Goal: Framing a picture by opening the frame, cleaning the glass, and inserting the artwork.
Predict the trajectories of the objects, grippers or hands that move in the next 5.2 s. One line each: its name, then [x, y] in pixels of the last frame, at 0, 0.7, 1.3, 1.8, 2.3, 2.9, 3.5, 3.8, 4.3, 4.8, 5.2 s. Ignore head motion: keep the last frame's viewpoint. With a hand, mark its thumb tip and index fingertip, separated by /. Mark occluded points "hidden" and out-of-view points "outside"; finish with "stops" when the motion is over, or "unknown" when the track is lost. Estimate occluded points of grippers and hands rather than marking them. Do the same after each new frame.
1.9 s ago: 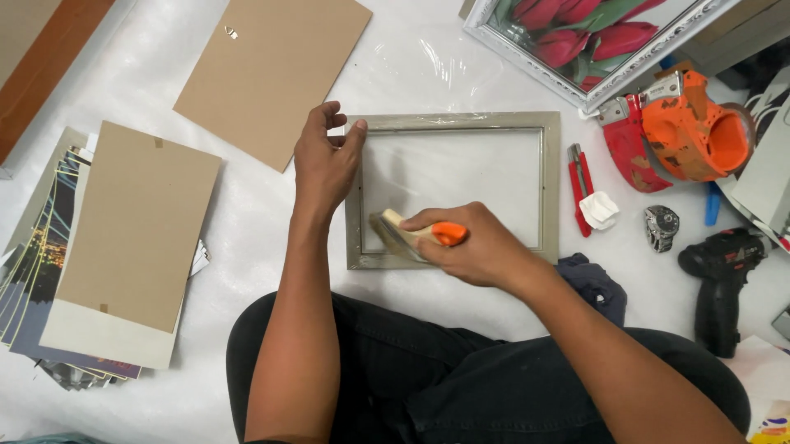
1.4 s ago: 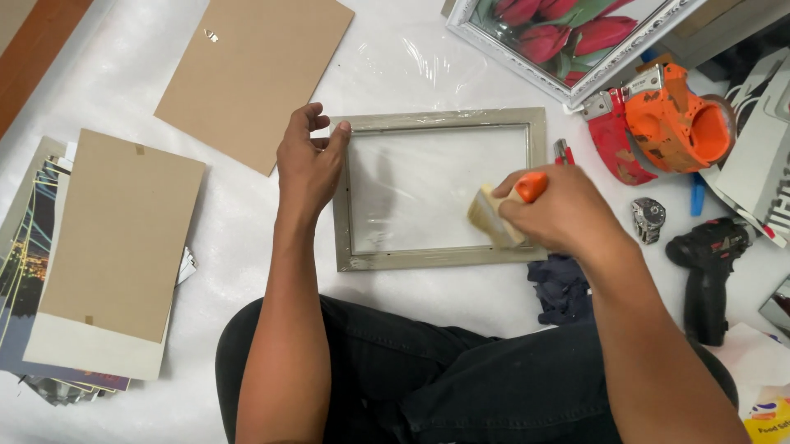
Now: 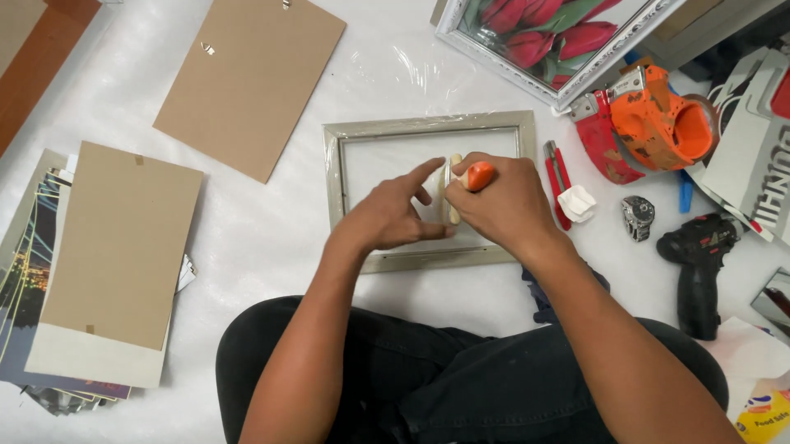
paintbrush with orange-tipped handle: [463, 185] [494, 200] [459, 173] [500, 162] [555, 228] [549, 259] [679, 198] [682, 184] [562, 205] [677, 285] [692, 251]
left hand: [444, 235]/[436, 162] [488, 212]/[471, 212] [437, 193]/[424, 155] [489, 164]/[473, 154] [373, 189]/[344, 151] [352, 208]/[334, 174] [484, 176]/[464, 154] [463, 162]/[447, 126] [352, 168]/[360, 138] [438, 253]/[437, 215] [573, 272]/[558, 251]
right hand: [455, 188]/[454, 176] [548, 124]/[534, 118] [532, 132]/[520, 125] [554, 114]/[538, 107] [610, 94]/[592, 97] [639, 90]/[617, 95] [653, 89]/[629, 91] [637, 92]/[615, 97] [618, 94]/[599, 95] [616, 99]/[592, 99] [609, 102]/[582, 106]

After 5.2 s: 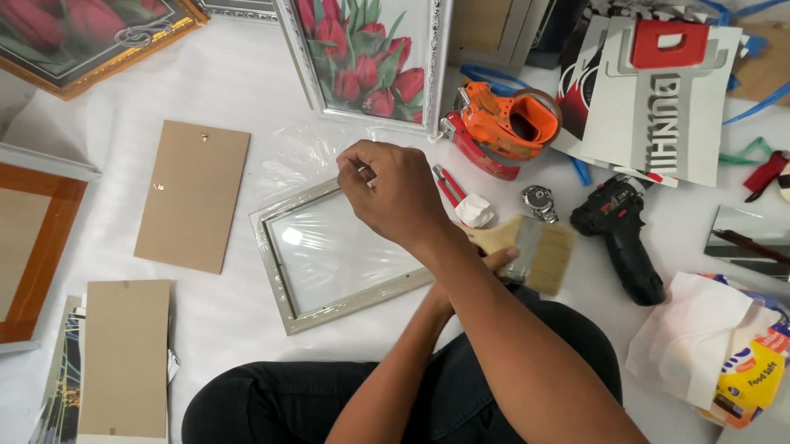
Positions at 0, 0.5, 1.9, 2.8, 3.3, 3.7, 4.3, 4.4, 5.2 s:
paintbrush with orange-tipped handle: [509, 247] [528, 264] [495, 290] stops
folded white tissue: [474, 211] [474, 211] [376, 190] [384, 207] [382, 254] [380, 253] [364, 254] [367, 276] [338, 234]
left hand: [505, 285]/[496, 267] [513, 221]/[497, 246] [409, 216]/[376, 186] [407, 229]/[384, 206] [414, 275]/[386, 253] [421, 271]/[381, 249] [410, 274]/[367, 252] [415, 299]/[372, 274] [382, 247]/[340, 232]
right hand: [347, 163]/[343, 170] [354, 156]/[351, 166] [360, 150]/[353, 151] [354, 156]/[350, 159] [352, 163]/[349, 167] [344, 171]/[345, 174] [339, 178]/[341, 182] [338, 180]/[339, 187] [336, 184]/[340, 189]

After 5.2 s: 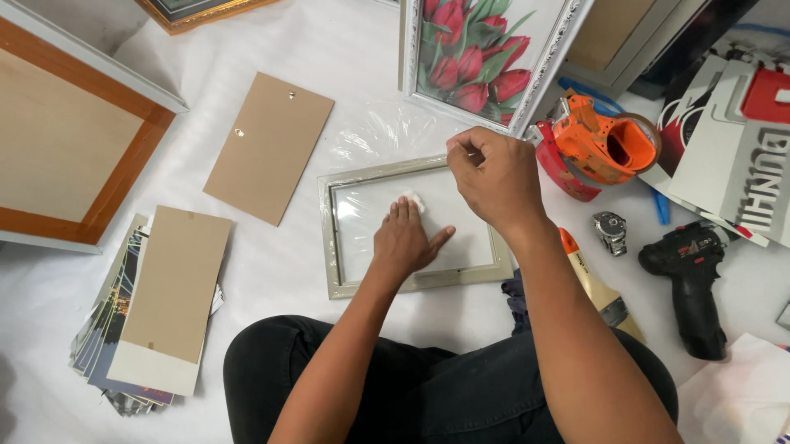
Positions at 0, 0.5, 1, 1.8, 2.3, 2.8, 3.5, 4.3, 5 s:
folded white tissue: [411, 205] [397, 223] [387, 229] [359, 204] [359, 262] [346, 207] [424, 193] [455, 189] [417, 203]
left hand: [451, 228]/[408, 204] [439, 245]/[396, 222] [431, 262]/[385, 228] [401, 221]/[358, 202] [409, 279]/[361, 263] [410, 205]/[355, 208] [501, 223]/[439, 193] [504, 222]/[457, 190] [477, 231]/[420, 202]
right hand: [454, 150]/[452, 156] [449, 152]/[449, 157] [448, 155]/[446, 160] [443, 159]/[440, 165] [438, 164]/[435, 170] [445, 157]/[444, 164] [474, 143]/[467, 146] stops

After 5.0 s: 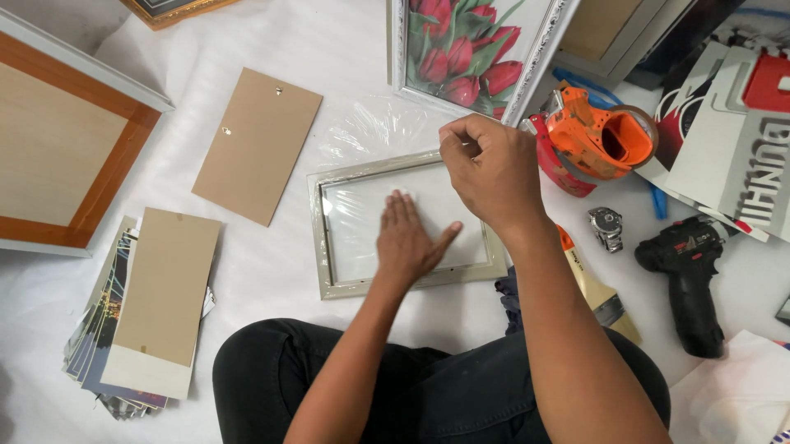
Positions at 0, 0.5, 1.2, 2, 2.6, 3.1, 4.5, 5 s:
folded white tissue: [401, 199] [401, 210] [440, 220] [364, 248] [441, 255] [332, 268] [331, 201] [428, 183]
left hand: [463, 226]/[405, 197] [456, 240]/[402, 209] [511, 253]/[443, 220] [432, 260]/[370, 245] [500, 295]/[441, 255] [386, 273]/[331, 266] [388, 224]/[337, 204] [471, 228]/[431, 194]

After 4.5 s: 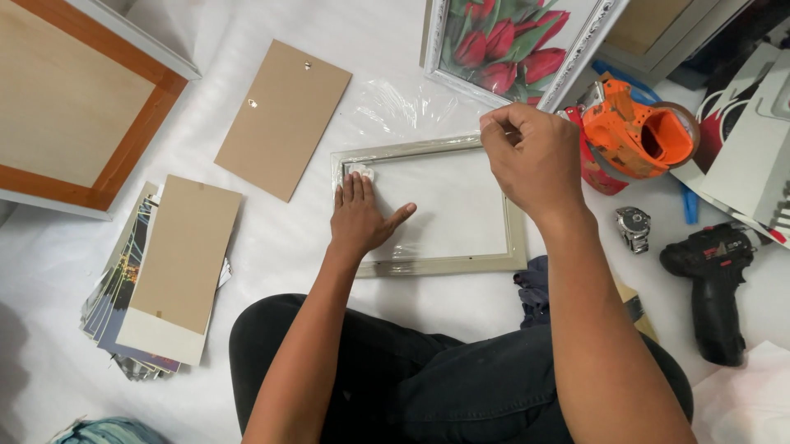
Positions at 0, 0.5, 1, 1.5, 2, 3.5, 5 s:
folded white tissue: [360, 176] [460, 167] [493, 224] [509, 242] [488, 166] [412, 238] [424, 241]
left hand: [416, 205]/[364, 180] [501, 216]/[460, 179] [519, 283]/[492, 230] [545, 308]/[509, 247] [536, 232]/[496, 170] [313, 154]/[304, 149] [333, 174]/[319, 167]
right hand: [489, 128]/[483, 130] [494, 121]/[482, 124] [510, 118]/[503, 120] [513, 120]/[506, 127] [513, 120]/[507, 122] [412, 240]/[417, 231] [431, 248]/[432, 243]

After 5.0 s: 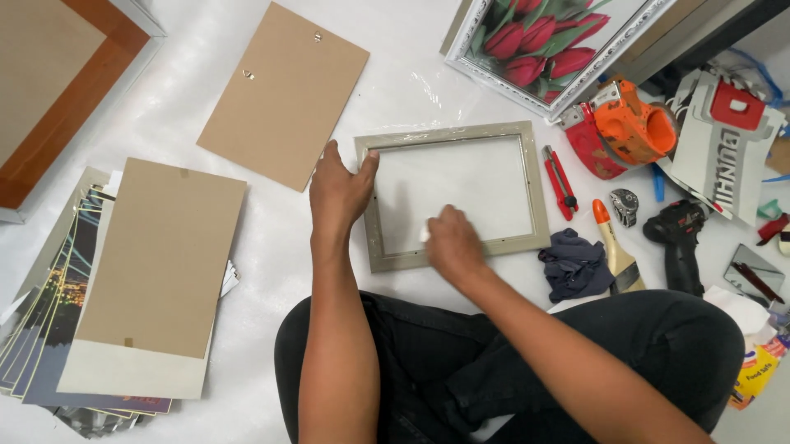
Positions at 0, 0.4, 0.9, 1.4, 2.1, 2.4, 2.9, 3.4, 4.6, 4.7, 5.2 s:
folded white tissue: [427, 232] [444, 221] [444, 221] [447, 213] [453, 201] [442, 189] [423, 169] [385, 226] [399, 225] [397, 217] hidden
left hand: [374, 155]/[332, 149] [375, 161]/[339, 156] [383, 164]/[349, 156] [385, 167]/[351, 159] [379, 171]/[352, 164] [370, 184]/[347, 169] [362, 197]/[353, 178] [358, 199]/[350, 181] [366, 182]/[353, 180] stops
right hand: [436, 239]/[436, 234] [437, 237]/[444, 230] [449, 227]/[449, 226] [399, 234]/[400, 231] [458, 206]/[460, 209] [418, 202]/[418, 203] [426, 179]/[423, 174] [392, 236]/[391, 238] [394, 227]/[392, 223] [394, 222]/[393, 215] [389, 228]/[389, 226]

